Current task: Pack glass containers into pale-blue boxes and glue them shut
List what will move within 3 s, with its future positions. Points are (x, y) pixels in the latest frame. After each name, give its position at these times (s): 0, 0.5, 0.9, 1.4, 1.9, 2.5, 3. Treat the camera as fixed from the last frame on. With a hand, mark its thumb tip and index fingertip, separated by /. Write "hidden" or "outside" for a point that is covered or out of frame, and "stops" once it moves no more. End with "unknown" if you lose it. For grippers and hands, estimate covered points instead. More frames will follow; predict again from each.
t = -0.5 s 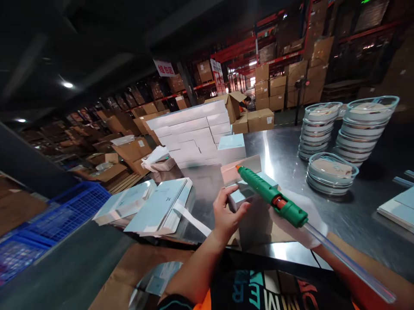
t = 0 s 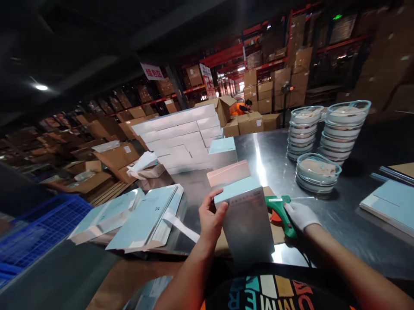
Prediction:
pale-blue cardboard box: (245, 220) (247, 222) (255, 237) (236, 181) (290, 173) (244, 217) (237, 211)
glass container with lid: (318, 169) (318, 169) (318, 169) (323, 169) (322, 183) (292, 207) (238, 203)
left hand: (225, 201)/(221, 191) (232, 210)/(219, 196) (241, 226)/(245, 203) (229, 202)/(226, 195) (279, 195)/(282, 189) (236, 225)/(223, 206) (234, 231)/(224, 213)
right hand: (276, 196)/(282, 208) (256, 219)/(252, 189) (248, 228)/(239, 203) (321, 173)/(324, 175) (316, 175)/(309, 170) (292, 189)/(292, 195) (251, 217)/(252, 189)

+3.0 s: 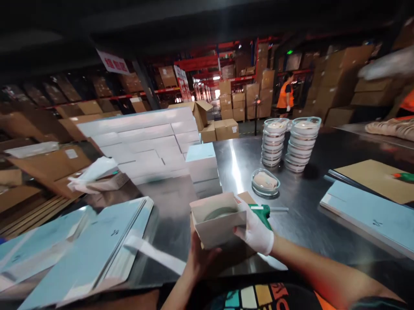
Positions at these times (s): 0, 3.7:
pale-blue cardboard box: (219, 222) (221, 234)
left hand: (216, 245)/(203, 226) (210, 231)/(200, 225)
right hand: (234, 228)/(234, 197) (235, 231)/(235, 207)

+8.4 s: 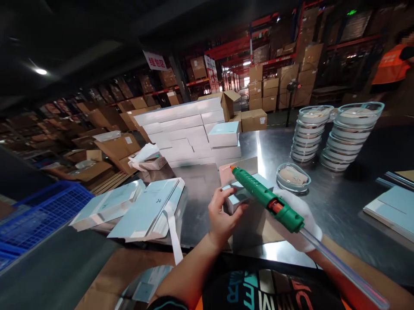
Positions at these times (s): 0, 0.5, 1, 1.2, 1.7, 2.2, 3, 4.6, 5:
green hot glue gun: (267, 198) (283, 201) (291, 198) (291, 198) (291, 198) (291, 198) (291, 198) (259, 205) (284, 197)
pale-blue cardboard box: (247, 214) (246, 215) (252, 214) (254, 215) (241, 224) (235, 184) (252, 216) (245, 213) (242, 215)
glass container with lid: (293, 178) (293, 178) (293, 178) (293, 178) (293, 178) (305, 176) (254, 211) hidden hidden
left hand: (246, 203)/(236, 191) (229, 196)/(225, 188) (244, 205)/(237, 195) (242, 208)/(235, 195) (249, 226)/(255, 200) (224, 206)/(212, 188) (242, 229)/(237, 211) (242, 212)/(234, 201) (233, 208)/(227, 200)
right hand: (266, 204)/(267, 201) (280, 192)/(277, 205) (266, 188)/(258, 175) (267, 210)/(262, 192) (260, 210)/(257, 178) (315, 175)/(310, 172) (270, 222)/(260, 200) (260, 215)/(259, 211) (280, 198)/(276, 208)

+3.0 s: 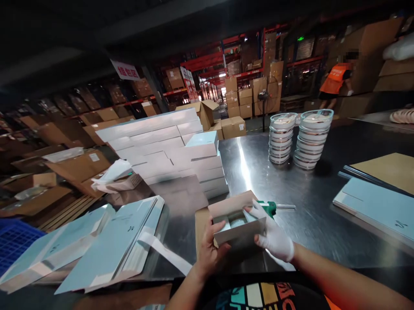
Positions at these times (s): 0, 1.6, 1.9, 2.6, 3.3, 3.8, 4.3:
green hot glue gun: (268, 208) (240, 217) (265, 202) (259, 215) stops
pale-blue cardboard box: (237, 226) (229, 224) (227, 227) (229, 227) (233, 227) (199, 125) (199, 131)
left hand: (227, 243)/(221, 223) (225, 226)/(217, 214) (215, 223)/(210, 213) (217, 225)/(212, 215) (209, 236)/(201, 204) (200, 233)/(201, 222) (116, 224)/(97, 232)
right hand: (253, 233)/(243, 209) (243, 226)/(243, 221) (262, 203)/(260, 213) (234, 205)/(232, 195) (242, 233)/(241, 204) (207, 112)/(212, 115) (237, 157)/(233, 169)

